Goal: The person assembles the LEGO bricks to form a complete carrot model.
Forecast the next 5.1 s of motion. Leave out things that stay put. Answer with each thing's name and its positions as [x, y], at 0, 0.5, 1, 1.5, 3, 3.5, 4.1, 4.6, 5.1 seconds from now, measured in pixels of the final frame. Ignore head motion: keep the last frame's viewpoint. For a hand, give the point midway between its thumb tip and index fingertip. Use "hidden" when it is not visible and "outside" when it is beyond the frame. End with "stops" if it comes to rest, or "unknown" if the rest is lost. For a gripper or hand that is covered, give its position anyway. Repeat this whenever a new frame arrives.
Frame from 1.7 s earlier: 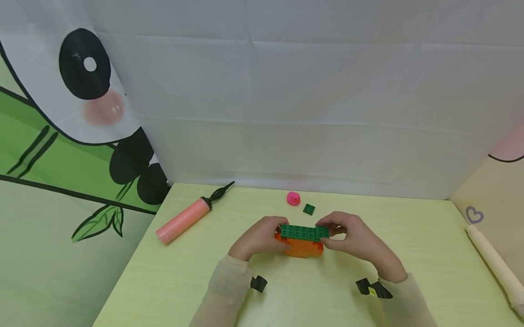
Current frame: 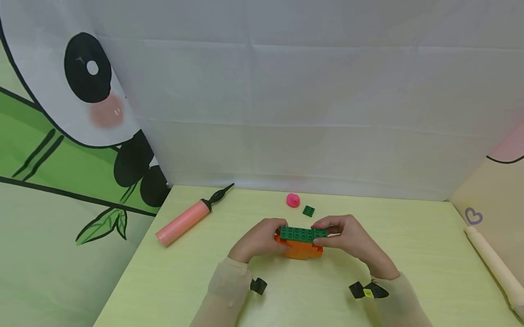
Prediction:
orange and green LEGO carrot model: [300, 243] [299, 243] [301, 240] [298, 244] [288, 258] [284, 264] stops
small green square LEGO brick: [320, 234] [320, 233] [321, 231] [320, 235] [311, 251] [309, 256] stops
small green square LEGO brick: [309, 211] [309, 211] [309, 211] [309, 211] [294, 228] [284, 230] [269, 230] [266, 247] [267, 250]
left hand: [282, 242] [282, 243] [285, 240] [281, 241] [289, 230] [279, 231] [266, 232] [261, 249] [263, 253]
right hand: [306, 235] [306, 236] [303, 238] [301, 243] [292, 258] [288, 263] stops

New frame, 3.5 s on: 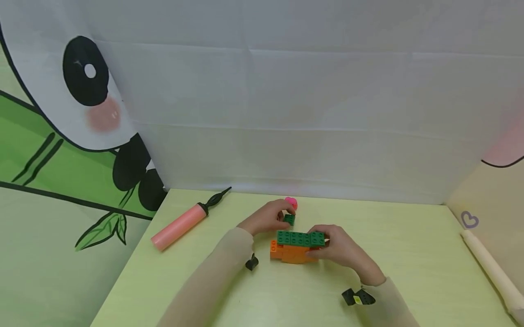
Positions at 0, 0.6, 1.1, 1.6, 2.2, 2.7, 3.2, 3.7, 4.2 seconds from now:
orange and green LEGO carrot model: [295, 248] [295, 248] [294, 251] [295, 251] [297, 247] [297, 247] [297, 247] [297, 247] [301, 237]
small green square LEGO brick: [318, 238] [317, 238] [317, 241] [317, 241] [319, 237] [318, 238] [318, 238] [319, 238] [321, 226]
small green square LEGO brick: [289, 219] [276, 219] [276, 234] [277, 236] [279, 234] [279, 234] [278, 234] [279, 234] [283, 225]
left hand: [285, 220] [274, 220] [272, 236] [274, 239] [276, 237] [277, 236] [276, 241] [273, 246] [274, 240]
right hand: [299, 247] [298, 248] [298, 251] [298, 251] [300, 248] [300, 248] [302, 249] [307, 250] [312, 240]

